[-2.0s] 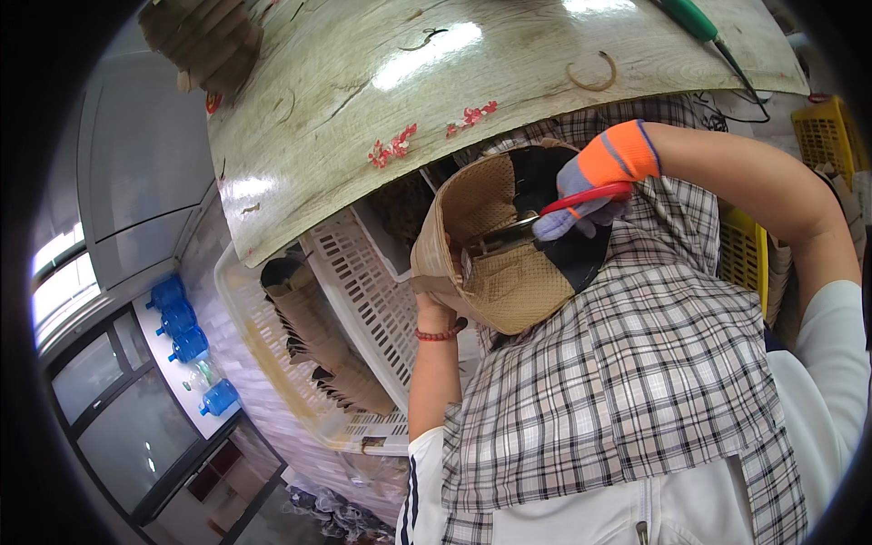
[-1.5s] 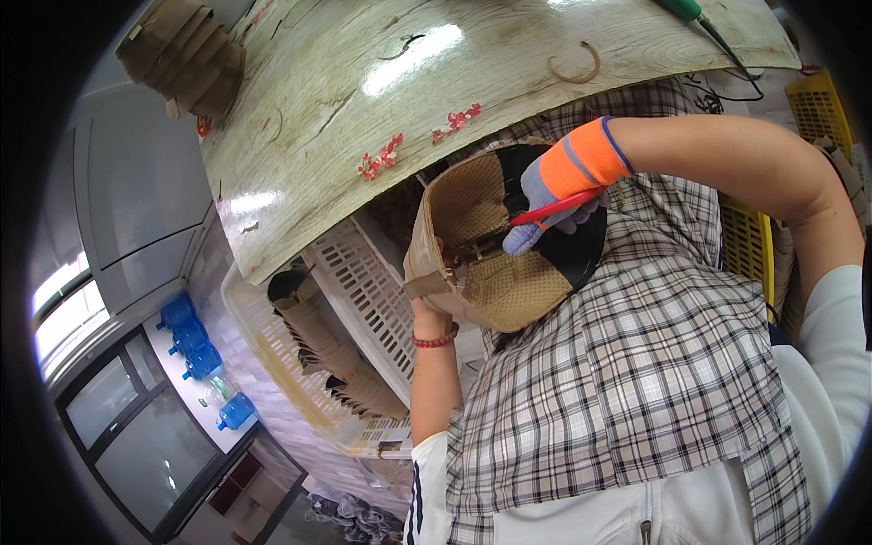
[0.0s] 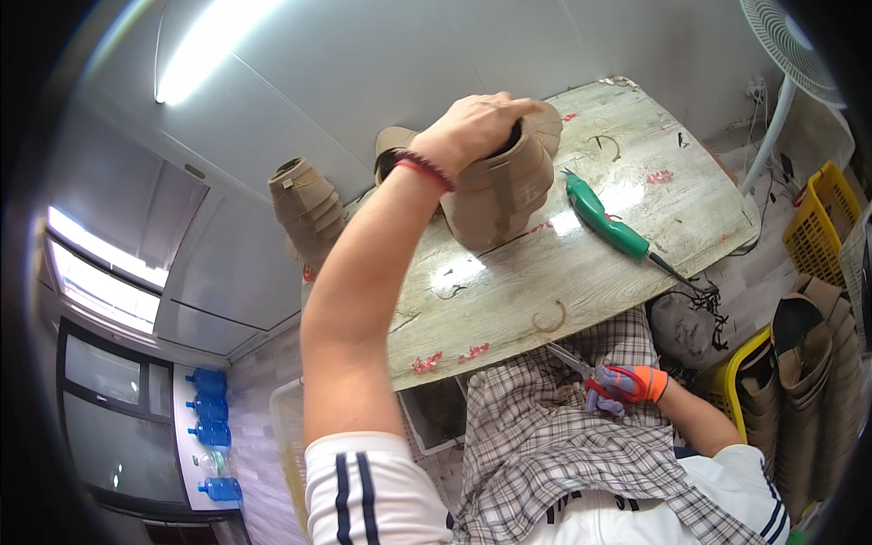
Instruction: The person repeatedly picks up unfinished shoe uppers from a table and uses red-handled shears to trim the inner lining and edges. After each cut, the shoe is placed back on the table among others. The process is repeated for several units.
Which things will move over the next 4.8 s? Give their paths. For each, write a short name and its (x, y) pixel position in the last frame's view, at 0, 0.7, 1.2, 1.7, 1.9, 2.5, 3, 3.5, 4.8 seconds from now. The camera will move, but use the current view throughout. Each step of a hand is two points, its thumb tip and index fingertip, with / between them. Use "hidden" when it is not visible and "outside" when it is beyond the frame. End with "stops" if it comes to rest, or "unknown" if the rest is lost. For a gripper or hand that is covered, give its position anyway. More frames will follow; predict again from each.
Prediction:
red-handled shears: (589, 372) (592, 368) (594, 364) (599, 362) (607, 350) (546, 390) (532, 390) (517, 389) (541, 390)
tan shoe upper with black toe lining: (504, 161) (487, 152) (496, 148) (496, 148) (496, 148) hidden hidden hidden hidden
tan shoe upper with black toe lining: (395, 144) (395, 144) (395, 144) (308, 290) (442, 410) (496, 418) (503, 417) (498, 422) (484, 416)
left hand: (502, 112)/(539, 100) (476, 115)/(501, 71) (403, 197)/(394, 180) (268, 294)/(285, 276) (374, 426)/(393, 405) (461, 420)/(462, 425) (469, 419)/(466, 401) (456, 417)/(465, 400) (439, 410)/(446, 392)
right hand: (605, 367)/(593, 410) (606, 367)/(593, 408) (610, 363)/(596, 405) (607, 378)/(600, 391) (602, 374)/(601, 360) (565, 392)/(558, 375) (547, 391)/(543, 372) (535, 388)/(534, 374) (558, 393)/(554, 375)

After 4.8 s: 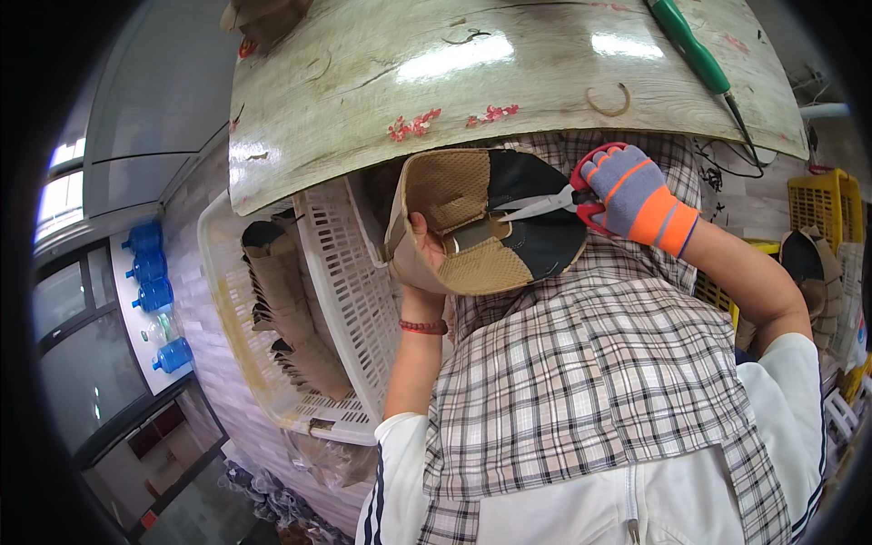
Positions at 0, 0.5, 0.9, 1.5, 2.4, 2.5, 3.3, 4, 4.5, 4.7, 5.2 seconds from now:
red-handled shears: (564, 199) (574, 177) (550, 227) (512, 247) (551, 240) (552, 239) (563, 232) (560, 221) (554, 231) (557, 231) (541, 239)
tan shoe upper with black toe lining: (482, 223) (485, 223) (479, 233) (480, 252) (490, 245) stops
left hand: (412, 213)/(419, 188) (412, 208)/(425, 185) (442, 275)/(445, 266) (449, 290)/(456, 276) (458, 286)/(454, 268) (458, 286)/(454, 268) (459, 286)/(455, 267) (456, 285)/(453, 264) (462, 287)/(464, 266) stops
right hand: (586, 208)/(586, 182) (597, 182)/(597, 161) (573, 232)/(567, 210) (538, 244)/(529, 226) (574, 245)/(568, 221) (578, 241)/(573, 219) (592, 231)/(582, 210) (578, 247)/(583, 218) (576, 250)/(571, 207) (577, 246)/(580, 215) (562, 276)/(573, 221)

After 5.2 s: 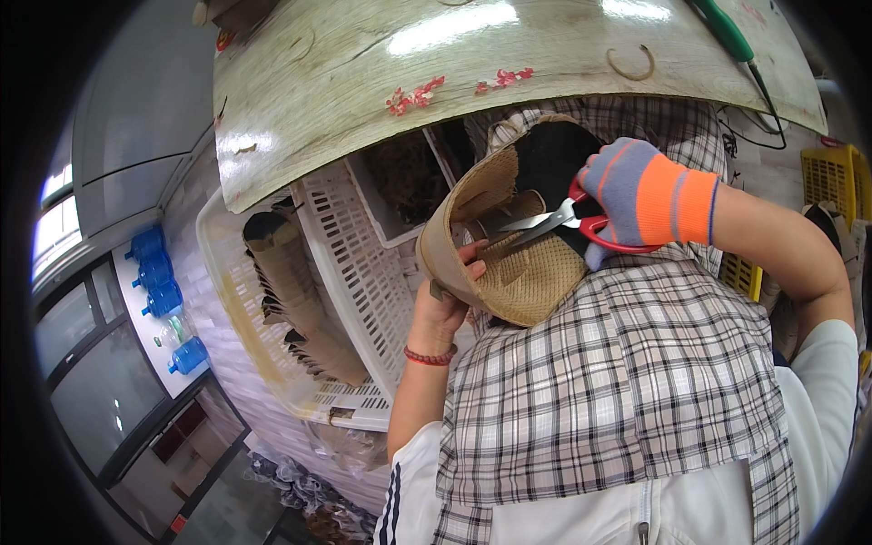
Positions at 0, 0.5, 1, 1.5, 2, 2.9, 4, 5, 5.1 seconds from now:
red-handled shears: (564, 214) (537, 227) (564, 214) (546, 193) (514, 196) (597, 185) (622, 163) (632, 167) (633, 166)
tan shoe upper with black toe lining: (507, 225) (502, 225) (503, 227) (497, 218) (496, 216) (503, 203) hidden hidden outside
left hand: (480, 268)/(482, 244) (477, 268)/(475, 249) (476, 270)/(467, 251) (419, 216)/(428, 202) (402, 206)/(419, 191) (440, 178)/(446, 156) unknown
right hand: (589, 254)/(597, 193) (567, 267)/(584, 212) (589, 246)/(607, 200) (564, 207)/(603, 215) (546, 216)/(579, 214) (614, 183)/(632, 231) (622, 197)/(626, 175) (631, 199)/(631, 184) (633, 199)/(630, 185)

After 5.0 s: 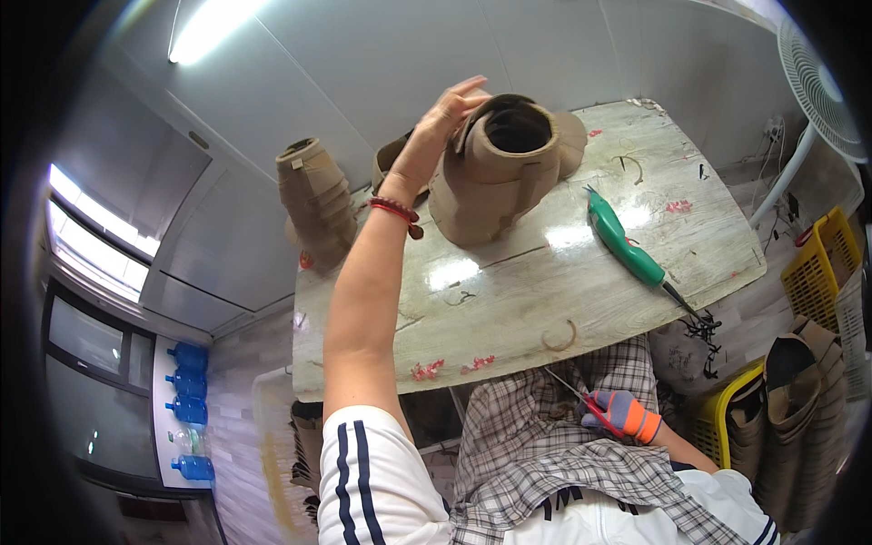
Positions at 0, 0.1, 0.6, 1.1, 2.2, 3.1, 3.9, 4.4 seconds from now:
red-handled shears: (583, 398) (583, 397) (587, 398) (593, 396) (574, 383) (496, 408) (517, 395) (532, 412)
tan shoe upper with black toe lining: (507, 147) (549, 296) stops
tan shoe upper with black toe lining: (391, 161) (391, 161) (391, 161) (374, 189) (503, 425) (478, 438) stops
left hand: (457, 95)/(481, 90) (420, 120)/(436, 108) (402, 210)/(408, 187) (367, 169)/(355, 168) (431, 464)/(420, 445) (438, 428)/(446, 410) stops
right hand: (580, 423)/(586, 410) (581, 423)/(585, 411) (583, 424)/(585, 410) (585, 416)/(587, 404) (577, 401)/(583, 382) (520, 407)/(510, 390) (537, 398)/(530, 384) (552, 414)/(547, 398)

